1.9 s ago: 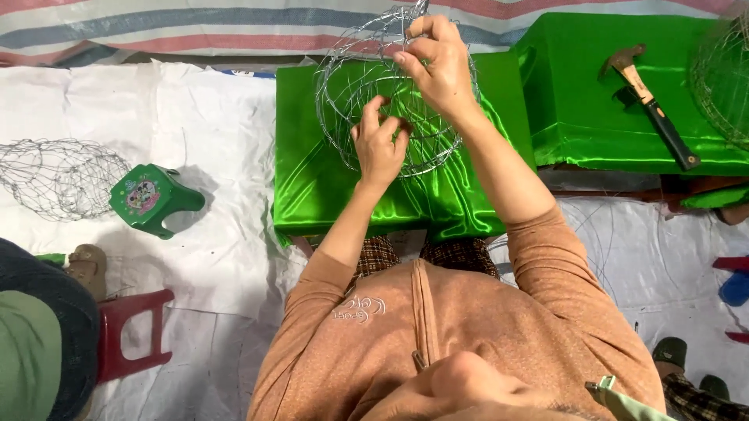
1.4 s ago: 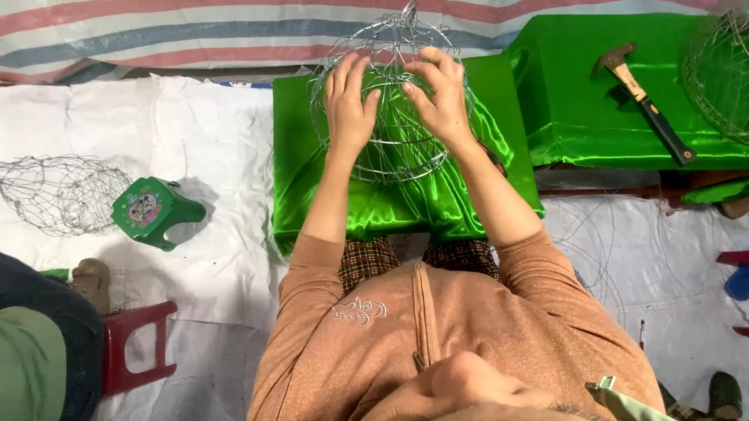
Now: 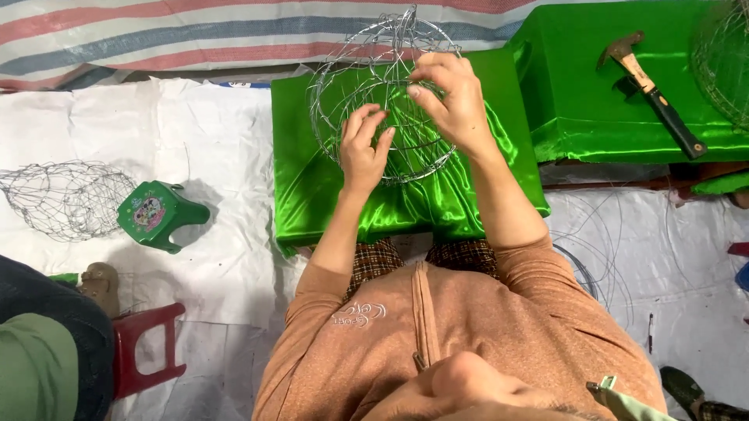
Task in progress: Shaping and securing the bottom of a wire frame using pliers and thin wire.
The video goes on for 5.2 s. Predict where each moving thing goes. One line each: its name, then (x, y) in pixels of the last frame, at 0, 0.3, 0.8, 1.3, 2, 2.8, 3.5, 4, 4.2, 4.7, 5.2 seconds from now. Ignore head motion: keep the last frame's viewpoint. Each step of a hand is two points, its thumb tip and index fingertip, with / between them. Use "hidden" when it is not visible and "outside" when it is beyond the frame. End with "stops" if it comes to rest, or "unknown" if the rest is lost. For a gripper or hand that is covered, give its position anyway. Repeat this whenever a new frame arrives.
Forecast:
left hand: (391, 126)/(386, 111) (393, 130)/(393, 118) (401, 122)/(401, 112) (401, 106)/(409, 111) (394, 106)/(392, 88) (394, 123)/(396, 110) (397, 126)/(396, 118) (401, 122)/(375, 88) (399, 120)/(377, 86) (399, 122)/(374, 84) (397, 121)/(392, 99)
right hand: (410, 89)/(410, 80) (391, 104)/(397, 87) (386, 77)/(395, 86) (386, 70)/(393, 63) (393, 66)/(399, 62) (388, 67)/(398, 61) (388, 74)/(399, 78) (388, 75)/(393, 73) (391, 90)/(392, 63) (391, 103)/(394, 71) (390, 99)/(396, 81)

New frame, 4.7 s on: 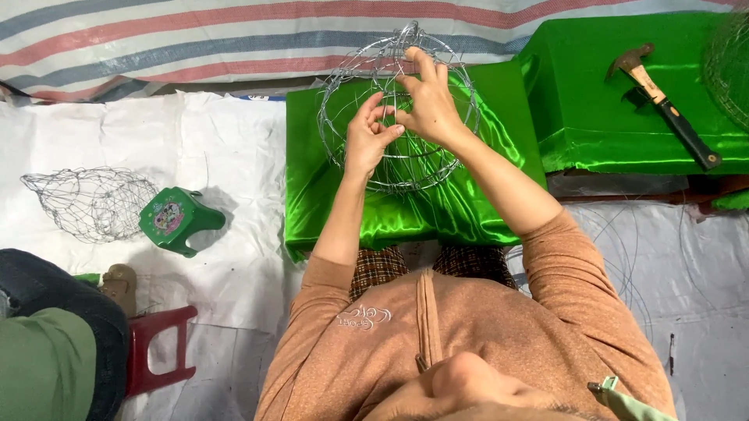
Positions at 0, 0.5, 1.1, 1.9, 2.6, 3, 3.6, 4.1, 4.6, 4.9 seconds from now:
left hand: (402, 130)/(379, 94) (401, 130)/(396, 109) (389, 111)/(390, 97) (390, 111)/(377, 92) (407, 118)/(383, 75) (408, 116)/(388, 76) (394, 99)/(381, 91) (396, 101)/(384, 89) (388, 98)/(380, 85) (388, 96)/(382, 88)
right hand: (395, 112)/(398, 81) (394, 108)/(399, 91) (401, 81)/(397, 87) (392, 83)/(394, 89) (393, 98)/(391, 89) (408, 109)/(399, 88) (388, 106)/(394, 91) (395, 120)/(399, 100) (388, 109)/(397, 117) (389, 105)/(399, 118)

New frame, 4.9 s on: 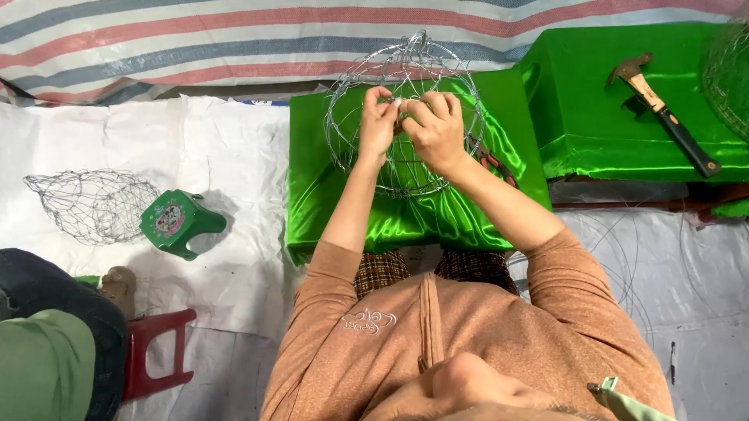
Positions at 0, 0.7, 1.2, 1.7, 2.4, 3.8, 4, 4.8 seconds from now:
left hand: (396, 101)/(390, 93) (395, 105)/(386, 91) (396, 101)/(386, 73) (408, 93)/(386, 71) (410, 96)/(382, 66) (332, 119)/(313, 88) (337, 122)/(317, 94) (324, 128)/(303, 96)
right hand: (398, 110)/(408, 123) (397, 71)/(407, 74) (401, 80)/(407, 74) (403, 78)/(409, 72) (403, 76)/(417, 64) (470, 223)/(476, 207) (494, 188)/(497, 181) (409, 134)/(403, 132)

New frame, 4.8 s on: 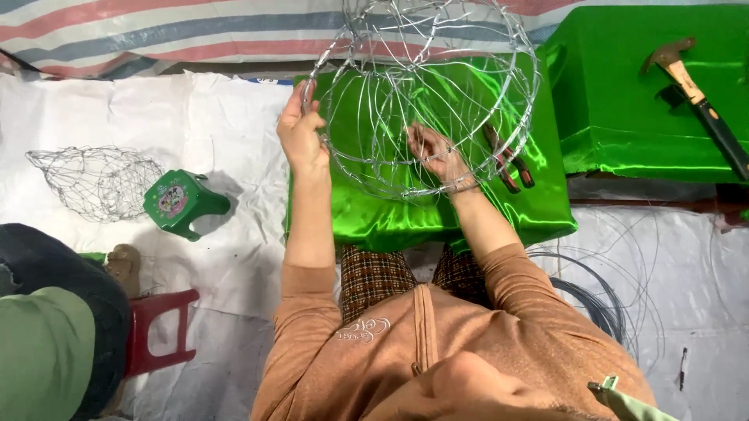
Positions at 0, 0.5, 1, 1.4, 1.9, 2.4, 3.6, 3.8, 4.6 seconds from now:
silver dome-shaped wire frame with thick rings: (424, 94) (430, 98) (434, 94) (419, 88) (421, 86) (430, 96) (394, 88) (394, 91) (420, 97)
red and black pliers: (504, 158) (504, 158) (504, 158) (504, 158) (504, 158) (504, 158) (504, 158) (518, 171) (514, 142)
left hand: (324, 119)/(302, 83) (334, 126)/(320, 92) (334, 128)/(318, 94) (332, 122)/(311, 90) (330, 123)/(306, 90) (331, 129)/(312, 97) (309, 144)/(287, 116) (307, 139)/(287, 113) (332, 132)/(298, 114)
right hand: (419, 126)/(413, 123) (418, 138)/(417, 131) (433, 129)/(427, 122) (447, 156)/(447, 147) (425, 130)/(409, 135) (435, 125)/(429, 142) (444, 128)/(434, 132) (480, 143)/(481, 137) (530, 115)/(547, 104)

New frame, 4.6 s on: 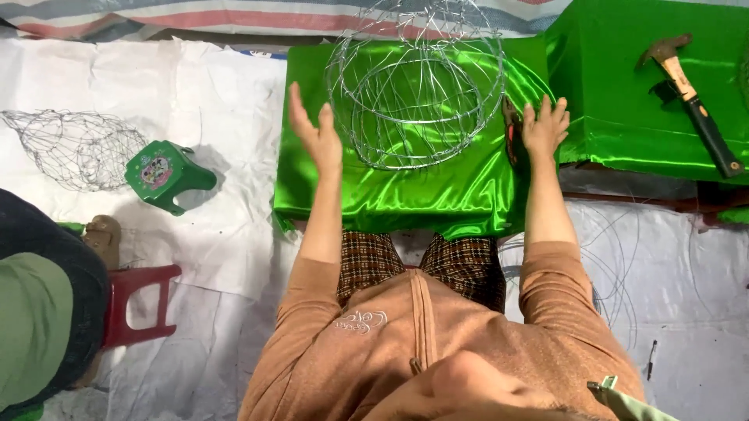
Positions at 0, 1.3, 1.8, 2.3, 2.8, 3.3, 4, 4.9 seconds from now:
silver dome-shaped wire frame with thick rings: (415, 77) (415, 77) (426, 77) (427, 82) (423, 75) (407, 35) (401, 33) (407, 38)
red and black pliers: (511, 131) hidden (526, 138) stops
left hand: (330, 107)/(295, 86) (359, 138)/(335, 121) (438, 165)/(439, 147) (445, 157)/(445, 156) (441, 148)/(442, 146) (421, 23)/(415, 26) (423, 9)/(409, 17) (411, 23)/(410, 43)
right hand: (529, 105)/(546, 95) (512, 95)/(538, 74) (457, 168)/(455, 165) (445, 178)/(455, 164) (460, 166)/(463, 159) (463, 111)/(455, 106) (454, 83)/(438, 86) (472, 78)/(467, 71)

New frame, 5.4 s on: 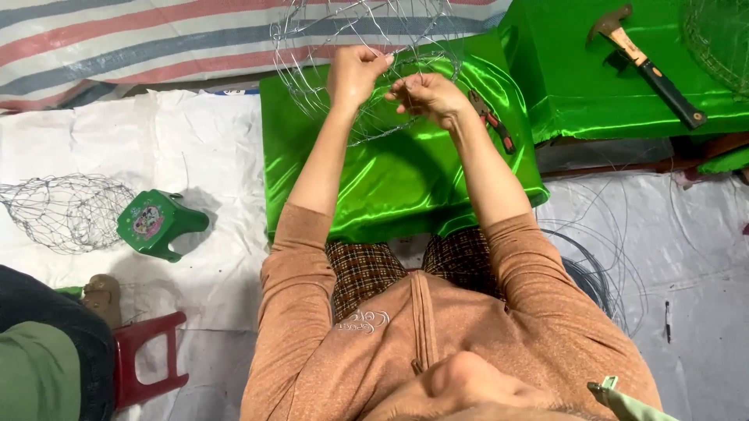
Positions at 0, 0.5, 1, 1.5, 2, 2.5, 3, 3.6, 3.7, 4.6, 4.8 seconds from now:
silver dome-shaped wire frame with thick rings: (365, 53) (370, 55) (374, 55) (375, 52) (358, 34) (348, 24) (346, 30) (352, 35) stops
left hand: (390, 58)/(386, 68) (395, 64)/(387, 59) (396, 62)/(390, 62) (398, 56)/(392, 60) (366, 15)/(354, 10) (376, 65)/(346, 28) (378, 62)/(372, 61) (380, 75)/(377, 81) (382, 75)/(379, 81) (376, 78)/(372, 62) (378, 80)/(375, 67)
right hand: (401, 85)/(397, 89) (394, 92)/(393, 95) (397, 104)/(387, 98) (401, 103)/(388, 81) (436, 101)/(435, 94) (391, 86)/(394, 75) (386, 77)/(386, 62) (392, 87)/(388, 83) (387, 89)/(382, 85) (383, 97)/(379, 91) (385, 95)/(381, 96)

